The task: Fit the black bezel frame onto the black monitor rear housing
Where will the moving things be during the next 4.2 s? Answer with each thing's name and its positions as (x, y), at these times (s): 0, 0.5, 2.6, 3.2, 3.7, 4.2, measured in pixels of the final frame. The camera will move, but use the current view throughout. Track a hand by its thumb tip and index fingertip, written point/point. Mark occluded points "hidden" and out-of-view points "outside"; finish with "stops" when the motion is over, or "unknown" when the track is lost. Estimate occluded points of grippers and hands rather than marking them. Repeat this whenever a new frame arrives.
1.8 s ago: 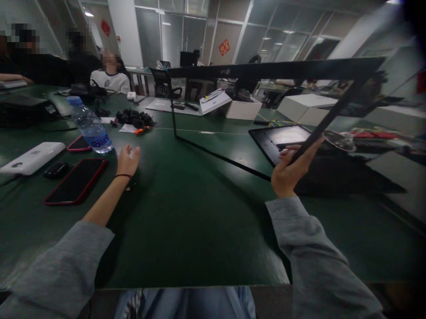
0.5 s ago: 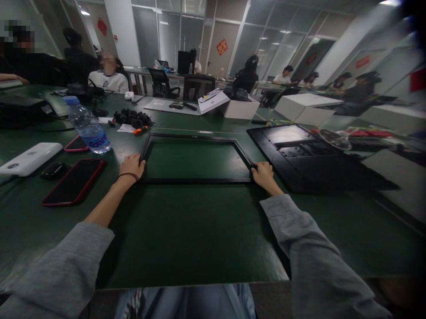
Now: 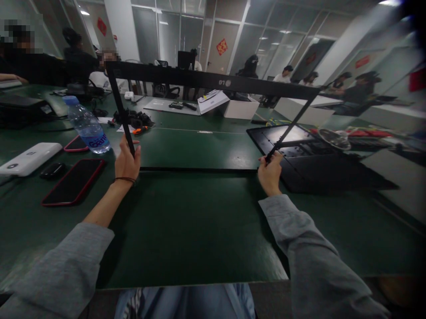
black bezel frame: (204, 129) (204, 131) (214, 141) (207, 120) (209, 140) (208, 145)
black monitor rear housing: (310, 157) (310, 157) hidden (251, 143) (204, 151) (204, 151)

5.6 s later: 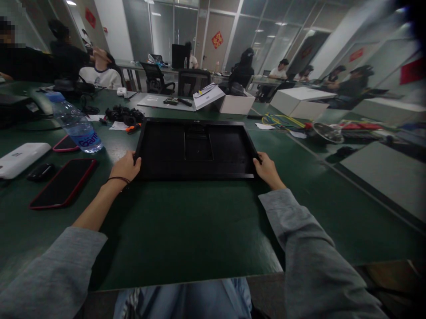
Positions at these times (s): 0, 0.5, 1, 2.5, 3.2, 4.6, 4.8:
black earbud case: (41, 173) (41, 173) (41, 173) hidden (184, 173) (187, 178) (187, 177)
left hand: (140, 159)/(136, 155) (142, 153)/(134, 143) (156, 163)/(155, 152) unknown
right hand: (253, 159)/(254, 153) (255, 152)/(263, 144) (243, 155)/(248, 143) (254, 159)/(256, 151) (178, 179)/(182, 173) (189, 183)/(184, 175) (188, 183)/(186, 175)

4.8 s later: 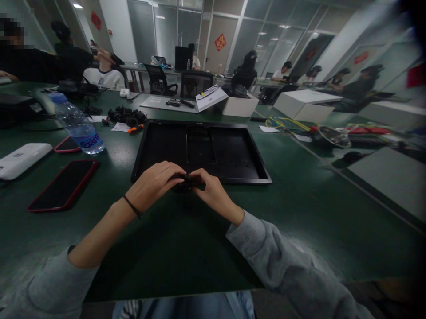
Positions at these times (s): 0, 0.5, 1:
black earbud case: (190, 183) (136, 186) (98, 178)
small black earbud: (184, 176) (92, 128) (77, 135)
left hand: (182, 180)/(184, 175) (93, 132)/(92, 127) (69, 130)/(84, 130)
right hand: (191, 188)/(188, 179) (145, 184)/(144, 171) (100, 184)/(107, 173)

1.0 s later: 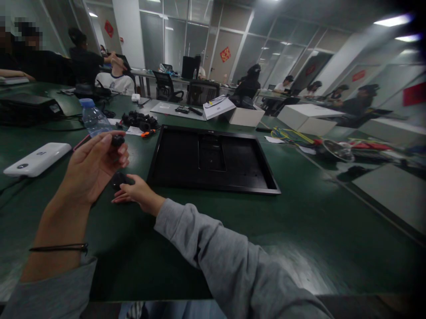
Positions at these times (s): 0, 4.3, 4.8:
right hand: (119, 186)/(124, 175) (237, 208)/(231, 198) (252, 203)/(245, 195)

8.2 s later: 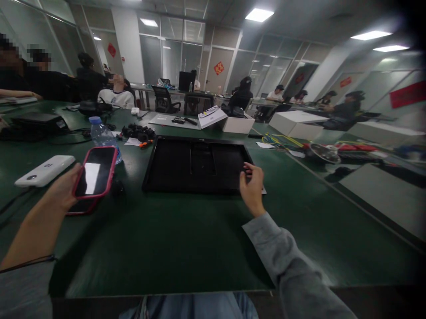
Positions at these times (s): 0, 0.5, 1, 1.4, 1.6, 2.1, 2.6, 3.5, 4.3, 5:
smartphone in pink case: (96, 172) (130, 200) (142, 171) (144, 183) (147, 185) (142, 183) stops
left hand: (86, 166)/(98, 165) (134, 184)/(139, 185) (102, 158)/(134, 164) (131, 166)/(145, 166) (135, 169)/(146, 168) (130, 167)/(141, 165) (130, 166)/(143, 165) (126, 164)/(142, 164) stops
right hand: (244, 173)/(245, 164) (159, 176)/(154, 181) (163, 175)/(161, 182) (147, 185)/(155, 181) (142, 191)/(155, 178) (141, 193)/(150, 173) (135, 217)/(152, 170) (142, 193)/(153, 172) (140, 194)/(153, 172) (132, 213)/(153, 167)

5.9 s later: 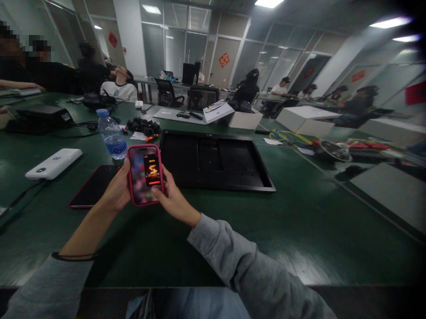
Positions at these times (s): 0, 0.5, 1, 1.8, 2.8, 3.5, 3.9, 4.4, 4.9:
left hand: (132, 158)/(147, 157) (130, 158)/(146, 157) (131, 158)/(146, 158) (132, 160)/(149, 159) (134, 160)/(148, 159) (139, 162)/(150, 160) (133, 160)/(149, 161) stops
right hand: (147, 192)/(160, 163) (147, 187)/(157, 165) (138, 188)/(156, 167) (142, 205)/(158, 164) (147, 186)/(164, 157) (160, 157)/(162, 154) (152, 180)/(159, 162) (141, 205)/(160, 164) (143, 207)/(162, 166)

